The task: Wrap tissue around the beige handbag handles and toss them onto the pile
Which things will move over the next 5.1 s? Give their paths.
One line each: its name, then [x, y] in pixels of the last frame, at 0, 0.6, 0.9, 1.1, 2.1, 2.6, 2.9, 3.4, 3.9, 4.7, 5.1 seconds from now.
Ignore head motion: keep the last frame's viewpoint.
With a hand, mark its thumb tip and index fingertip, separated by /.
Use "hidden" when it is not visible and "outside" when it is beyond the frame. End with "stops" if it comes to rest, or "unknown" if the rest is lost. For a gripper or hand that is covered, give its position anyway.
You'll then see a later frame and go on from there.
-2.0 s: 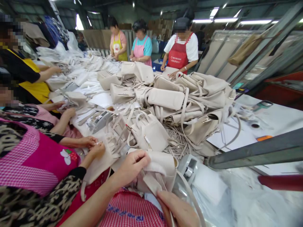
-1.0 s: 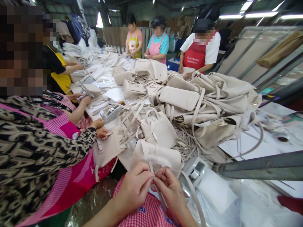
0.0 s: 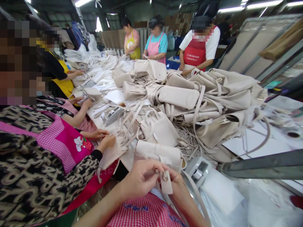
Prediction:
left hand: [157, 176]/[163, 177] [154, 187]/[155, 185] [155, 176]/[152, 174] [155, 170]/[151, 170] [156, 175]/[155, 176] [157, 174]/[156, 173] [159, 178]/[157, 175] [158, 184]/[156, 177] [161, 189]/[156, 180] [161, 181]/[156, 180] [158, 182]/[153, 182]
right hand: [155, 177]/[156, 177] [152, 177]/[155, 172] [155, 178]/[157, 175] [156, 177]/[158, 174] [158, 176]/[160, 175] [161, 175]/[160, 173] [159, 177]/[159, 175] [159, 179]/[164, 183] [160, 178]/[162, 180] [157, 185]/[160, 183] [157, 187]/[159, 185]

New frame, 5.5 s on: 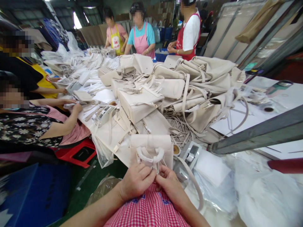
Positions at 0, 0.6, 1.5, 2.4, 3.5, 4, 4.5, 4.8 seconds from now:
beige handbag: [151, 153] [152, 155] [153, 154] [135, 132] [132, 131] [131, 130] [130, 132] [125, 131]
white tissue sheet: hidden hidden hidden [161, 170] [161, 170] [159, 166] [143, 155] [132, 148]
left hand: [153, 177]/[158, 175] [149, 162]/[152, 166] [146, 148]/[140, 156] [128, 123]/[127, 127] [129, 129]/[126, 133] [130, 129]/[127, 134] [135, 123]/[138, 133] [128, 134]/[132, 133]
right hand: [152, 175]/[156, 176] [150, 191]/[150, 196] [165, 181]/[162, 186] [171, 152]/[169, 151] [165, 176]/[165, 171] [158, 170]/[156, 167] unknown

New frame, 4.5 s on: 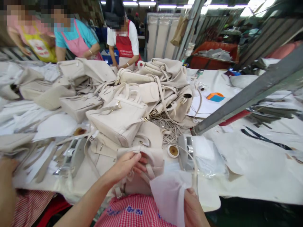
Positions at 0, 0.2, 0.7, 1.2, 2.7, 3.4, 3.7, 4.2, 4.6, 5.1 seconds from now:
beige handbag: [140, 169] [135, 172] [130, 181] [122, 187] [138, 180] [137, 180] [141, 178] [143, 173] [141, 179] [140, 182]
white tissue sheet: [160, 181] [152, 186] [147, 189] [150, 180] [139, 193] [140, 195] [148, 198] [151, 177] [150, 178] [147, 184]
left hand: [143, 155]/[147, 162] [144, 176]/[145, 170] [137, 178]/[138, 173] [128, 173]/[124, 179] [133, 201]/[131, 198] [139, 215]/[142, 201] [137, 206]/[136, 191] [143, 173]/[143, 174] [144, 176]/[141, 172] [145, 197]/[137, 181]

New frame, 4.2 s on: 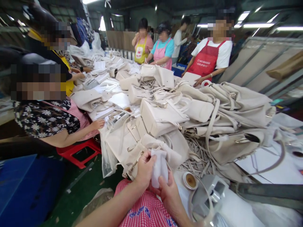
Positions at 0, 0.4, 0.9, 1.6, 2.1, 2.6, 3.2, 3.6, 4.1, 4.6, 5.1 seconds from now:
beige handbag: [156, 158] [152, 160] [150, 162] [145, 163] [147, 158] [154, 159] [156, 159] [155, 157] [152, 155] [154, 157] [154, 158]
white tissue sheet: [159, 168] [158, 169] [151, 170] [141, 182] [141, 179] [143, 185] [146, 173] [146, 172] [141, 165] [146, 174] [146, 168]
left hand: [157, 156]/[155, 158] [156, 159]/[155, 156] [151, 168]/[150, 158] [144, 167]/[142, 168] [145, 165]/[144, 168] [151, 168]/[148, 166] [154, 163]/[150, 162] [150, 161]/[146, 163] [150, 159]/[145, 159] [150, 161]/[150, 162] [152, 158]/[150, 158]
right hand: [159, 177]/[160, 165] [159, 179]/[157, 172] [155, 187]/[149, 178] [146, 167]/[147, 166] [146, 163]/[147, 164] [145, 164]/[143, 163] [156, 159]/[154, 162] [150, 160]/[148, 162] [149, 159]/[146, 157] [155, 166]/[151, 164] [210, 196]/[208, 204]

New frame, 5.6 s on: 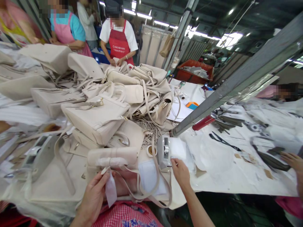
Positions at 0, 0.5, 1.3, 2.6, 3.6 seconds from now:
beige handbag: [114, 169] [114, 168] [108, 178] [110, 181] [112, 176]
white tissue sheet: [111, 188] [112, 184] [114, 196] [113, 193] [121, 221]
left hand: [111, 172]/[111, 170] [111, 170]/[112, 169] [110, 180]/[116, 179] [110, 193]/[111, 198] [124, 186]/[123, 184]

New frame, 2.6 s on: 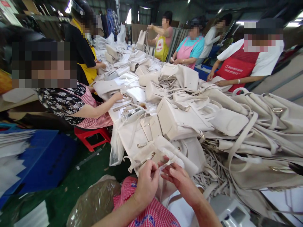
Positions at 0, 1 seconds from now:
white tissue sheet: [160, 172] [154, 194]
left hand: [157, 169]/[156, 173] [170, 179]/[166, 176]
right hand: [170, 168]/[162, 160] [167, 175]/[167, 179]

